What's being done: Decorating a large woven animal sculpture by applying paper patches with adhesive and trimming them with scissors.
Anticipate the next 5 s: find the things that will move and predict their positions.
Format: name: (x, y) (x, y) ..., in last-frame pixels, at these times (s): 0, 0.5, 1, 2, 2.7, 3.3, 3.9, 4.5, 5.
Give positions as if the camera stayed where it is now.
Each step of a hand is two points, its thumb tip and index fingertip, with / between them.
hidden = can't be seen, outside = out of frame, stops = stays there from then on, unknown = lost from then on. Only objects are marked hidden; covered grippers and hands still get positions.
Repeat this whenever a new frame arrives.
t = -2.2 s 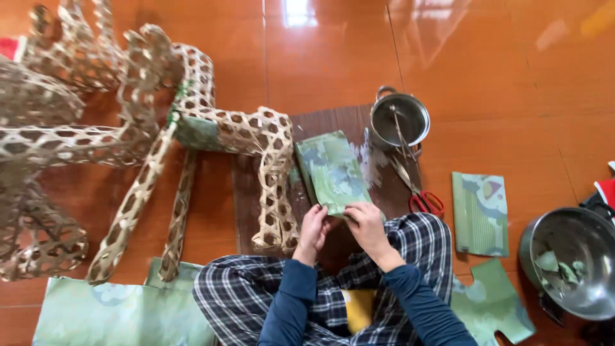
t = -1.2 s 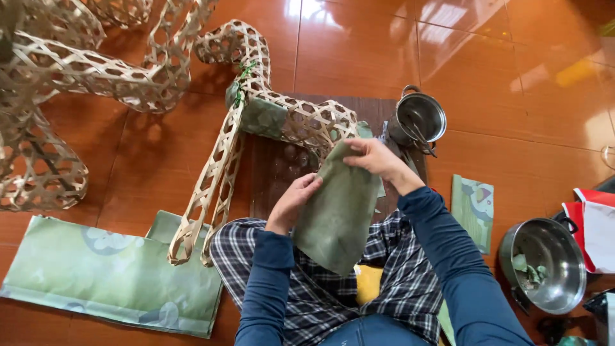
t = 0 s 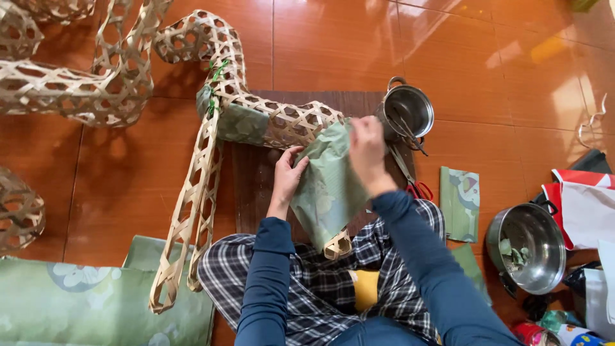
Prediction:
woven bamboo horse frame: (277, 123) (278, 124) (280, 122) (274, 122) (254, 118) stops
green patterned paper patch: (327, 183) (337, 159) (344, 155) (344, 174) (326, 168) (324, 175) (321, 171) (322, 168) (325, 162)
metal tongs: (409, 134) (409, 134) (409, 134) (409, 134) (403, 123) (378, 188) (383, 193) (389, 200) (389, 200)
left hand: (309, 159)/(304, 146) (314, 164)/(310, 150) (344, 172)/(318, 154) (329, 174)/(316, 166) (309, 171)/(307, 171) (302, 177)/(308, 178) (303, 177)/(308, 175) stops
right hand: (346, 135)/(346, 123) (320, 180)/(347, 151) (347, 168)/(346, 161) (357, 175)/(358, 177) (407, 144)/(407, 144) (383, 222)/(377, 206) (392, 222)/(391, 207) (319, 171)/(325, 154) (326, 158)/(335, 141)

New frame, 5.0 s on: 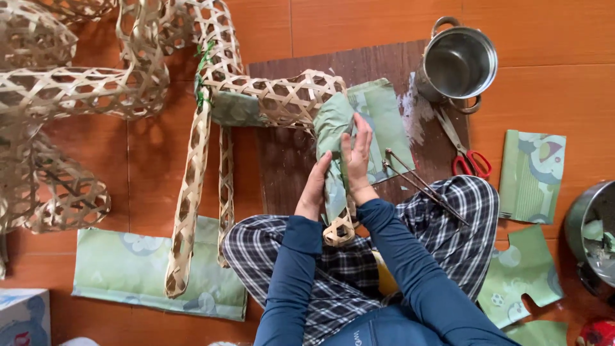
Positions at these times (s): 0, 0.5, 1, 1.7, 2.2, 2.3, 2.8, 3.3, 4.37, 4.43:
woven bamboo horse frame: (264, 101) (260, 95) (266, 92) (238, 101) (222, 83) stops
green patterned paper patch: (332, 144) (326, 139) (322, 131) (286, 150) (283, 137) stops
green patterned paper patch: (382, 127) (382, 127) (382, 127) (382, 127) (382, 127) (382, 127) (382, 127) (382, 127) (347, 133) (348, 131)
metal tongs: (425, 187) (425, 187) (425, 187) (425, 187) (383, 157) (387, 157) (469, 80) (452, 85) (338, 117) (341, 108)
left hand: (331, 152)/(335, 152) (318, 177)/(321, 168) (327, 191)/(326, 180) (271, 194)/(297, 186) (322, 184)/(341, 182) (344, 177)/(349, 173) (342, 174)/(344, 153) (337, 170)/(325, 146) (334, 163)/(339, 165) (333, 162)/(338, 162)
right hand: (344, 136)/(356, 114) (346, 114)/(350, 97) (329, 133)/(327, 120) (310, 143)/(316, 120) (388, 171)/(397, 152) (396, 173)/(401, 159) (465, 114)/(467, 102) (450, 92)/(448, 96) (355, 145)/(349, 123) (359, 145)/(356, 122)

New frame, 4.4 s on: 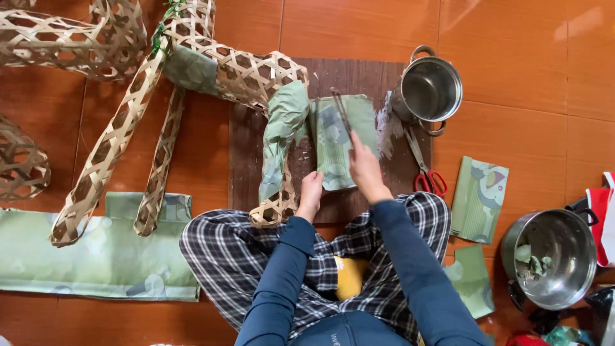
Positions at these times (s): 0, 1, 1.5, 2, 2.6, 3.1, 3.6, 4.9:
green patterned paper patch: (344, 140) (350, 153) (350, 153) (368, 158) (347, 148) (340, 154) stops
metal tongs: (343, 115) (364, 167) (372, 153) (352, 202) (352, 170) (366, 135) (376, 145) (379, 149)
left hand: (321, 173)/(325, 174) (317, 173)/(321, 171) (315, 173)/(319, 172) (322, 170)/(327, 170) (316, 172)/(313, 169) (307, 178)/(310, 174) (306, 180)/(307, 177) (304, 182)/(308, 180)
right hand: (350, 157)/(350, 136) (373, 207)/(372, 181) (370, 198)/(368, 173) (362, 237)/(361, 219) (360, 206)/(358, 184) (368, 169)/(362, 145) (394, 165)/(389, 155) (401, 165)/(399, 159)

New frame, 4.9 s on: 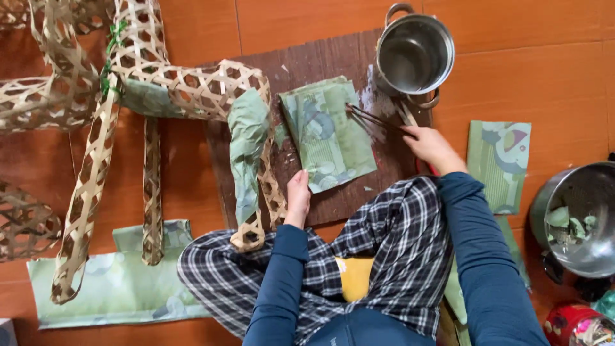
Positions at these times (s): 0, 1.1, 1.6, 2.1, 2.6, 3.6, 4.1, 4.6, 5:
woven bamboo horse frame: (181, 93) (181, 93) (181, 93) (208, 58) (230, 14) (256, 45) (256, 45) (256, 45) (253, 51)
green patterned paper patch: (332, 136) (353, 141) (446, 195) (384, 231) (373, 242) (270, 181) (257, 125) (250, 126) (235, 120)
metal tongs: (377, 120) (428, 75) stops
left hand: (304, 168)/(308, 165) (324, 164)/(334, 162) (136, 242)/(127, 246) (95, 201)/(89, 195) (178, 129)/(180, 120) (208, 145)/(236, 137) (236, 107)/(236, 105) (241, 79)/(234, 60) (238, 81)/(240, 57)
right hand: (405, 133)/(403, 126) (382, 162)/(371, 145) (395, 186)/(392, 176) (427, 208)/(425, 198) (433, 220)/(436, 213) (225, 123)/(237, 119) (227, 59)/(240, 54) (242, 58)/(236, 45) (237, 123)/(241, 86)

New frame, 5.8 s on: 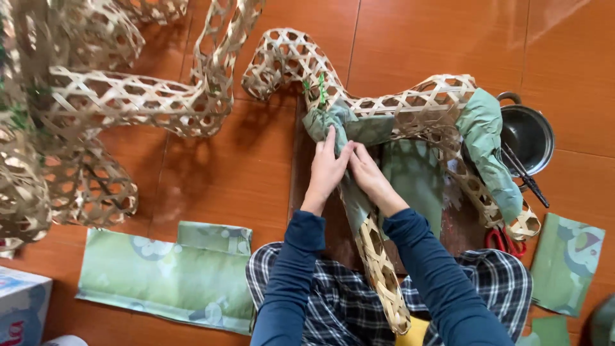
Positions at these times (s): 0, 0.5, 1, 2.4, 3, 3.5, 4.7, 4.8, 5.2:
woven bamboo horse frame: (394, 115) (394, 114) (392, 117) (390, 114) (394, 123) (531, 157) (314, 115) stops
green patterned paper patch: (348, 178) (357, 168) (351, 162) (332, 159) (420, 207) stops
metal tongs: (525, 176) (525, 176) (525, 176) (525, 176) hidden hidden (518, 161) (517, 166) (512, 187)
left hand: (352, 144)/(334, 126) (346, 142)/(324, 122) (342, 143)/(315, 134) (326, 156)/(345, 159) (349, 207)/(326, 194) (330, 265)/(348, 239) (402, 244)/(396, 220) (395, 243)/(381, 224) (370, 231)/(364, 223)
right hand: (346, 148)/(343, 145) (398, 174)/(377, 200) (356, 157)/(354, 152) (324, 96)/(326, 91) (369, 207)/(363, 187) outside/(478, 241) (528, 186)/(529, 179) (532, 189)/(534, 188) (522, 208)/(516, 197)

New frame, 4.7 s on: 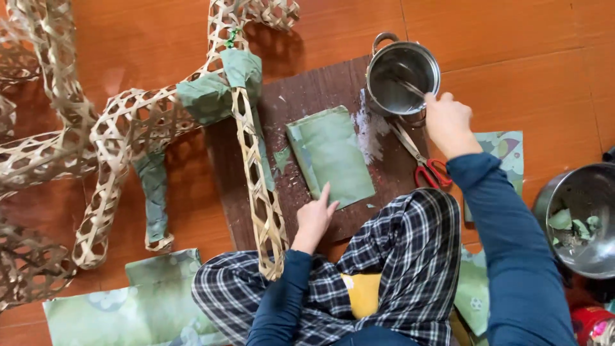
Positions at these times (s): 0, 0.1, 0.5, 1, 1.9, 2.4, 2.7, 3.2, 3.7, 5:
metal tongs: (411, 88) (410, 94) (406, 116) (324, 181) (373, 212) (347, 148) (393, 123) (408, 105) (356, 156) (388, 147)
left hand: (339, 202)/(328, 182) (334, 203)/(319, 190) (311, 199)/(302, 194) (315, 188)/(315, 189) (313, 188)/(318, 191) (311, 193)/(315, 197) (310, 195)/(314, 197) (312, 188)/(315, 185) (312, 191)/(316, 189) (307, 197)/(312, 197)
right hand: (433, 109)/(431, 102) (435, 111)/(437, 108) (423, 132)/(419, 124) (363, 200)/(340, 186) (373, 240)/(366, 237) (350, 176)/(350, 166) (397, 138)/(396, 130) (418, 126)/(416, 122) (370, 177)/(368, 167) (393, 173)/(390, 166)

